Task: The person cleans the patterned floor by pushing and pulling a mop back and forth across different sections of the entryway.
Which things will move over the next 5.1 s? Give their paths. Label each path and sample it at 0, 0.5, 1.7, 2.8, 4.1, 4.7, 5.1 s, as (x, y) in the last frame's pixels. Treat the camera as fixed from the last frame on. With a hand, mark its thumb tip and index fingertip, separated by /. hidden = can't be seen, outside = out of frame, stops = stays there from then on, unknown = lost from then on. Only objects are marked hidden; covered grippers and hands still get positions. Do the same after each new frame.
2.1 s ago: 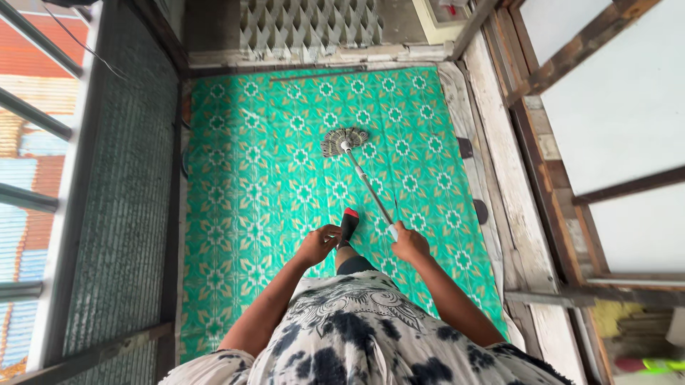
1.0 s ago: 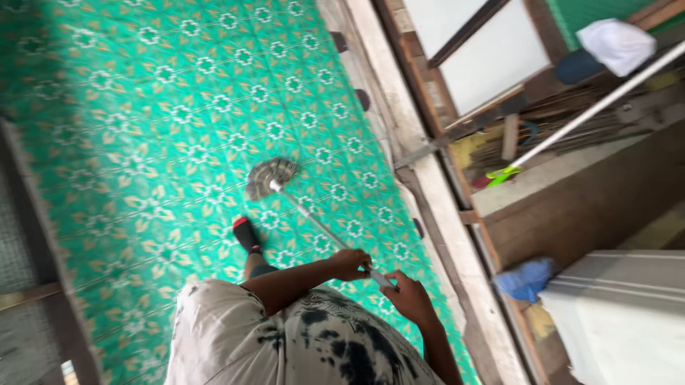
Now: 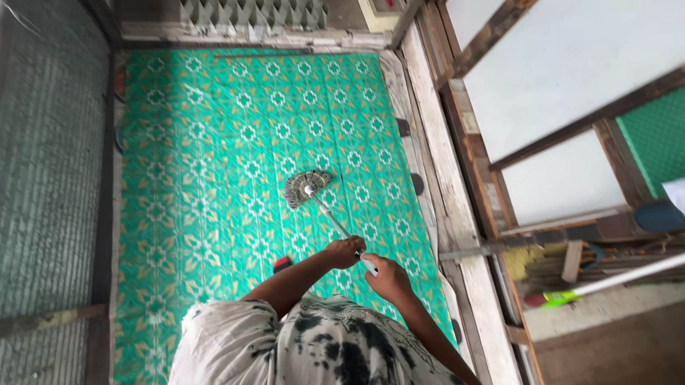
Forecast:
string mop with metal handle: (324, 210) (302, 136) (293, 34) (322, 185) (326, 202) (293, 121) (286, 70)
left hand: (361, 259)/(364, 246) (290, 196)/(289, 180) (260, 99)/(256, 94) (316, 244)/(317, 235) (328, 262)/(331, 245) (266, 183)/(266, 173) (253, 137)/(252, 128)
right hand: (366, 273)/(364, 255) (341, 192)/(336, 176) (327, 80)/(318, 67) (365, 256)/(356, 234) (366, 268)/(370, 251) (322, 172)/(322, 157) (313, 118)/(312, 106)

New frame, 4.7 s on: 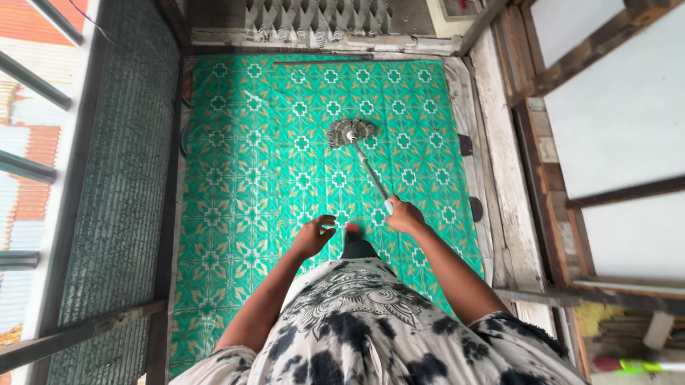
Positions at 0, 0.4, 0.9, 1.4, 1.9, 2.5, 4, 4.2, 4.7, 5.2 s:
string mop with metal handle: (364, 161) (359, 102) (359, 67) (364, 120) (371, 196) (419, 335) (367, 175) (359, 138) (351, 54) (354, 51)
left hand: (334, 231)/(334, 219) (324, 178)/(322, 168) (328, 123)/(325, 115) (335, 187)/(333, 177) (350, 275)/(347, 262) outside (355, 241)/(348, 224) (349, 215)/(343, 201) (341, 126)/(333, 120) (342, 119)/(336, 115)
right hand: (390, 219)/(391, 201) (383, 155)/(383, 141) (385, 110)/(382, 97) (393, 179)/(393, 162) (412, 264)/(410, 242) outside (401, 229)/(396, 210) (391, 192)/(386, 173) (376, 104)/(372, 88) (381, 103)/(379, 87)

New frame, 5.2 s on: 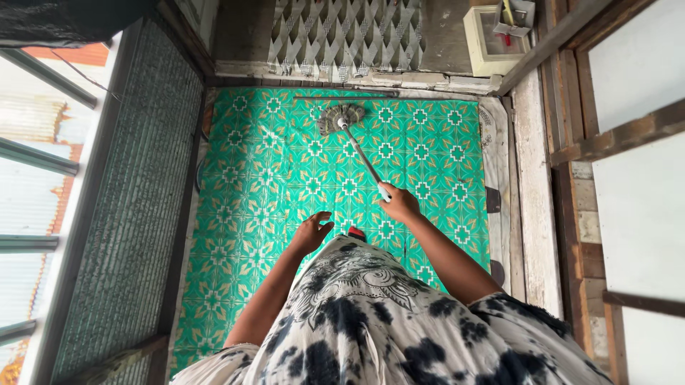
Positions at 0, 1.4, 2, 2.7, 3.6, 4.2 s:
string mop with metal handle: (355, 144) outside outside (351, 359) (347, 203) (347, 174)
left hand: (332, 224)/(328, 214) outside outside outside (300, 306)/(300, 292) (299, 262)/(298, 251)
right hand: (380, 204)/(381, 183) outside outside outside (371, 267)/(378, 253) (377, 231)/(382, 218)

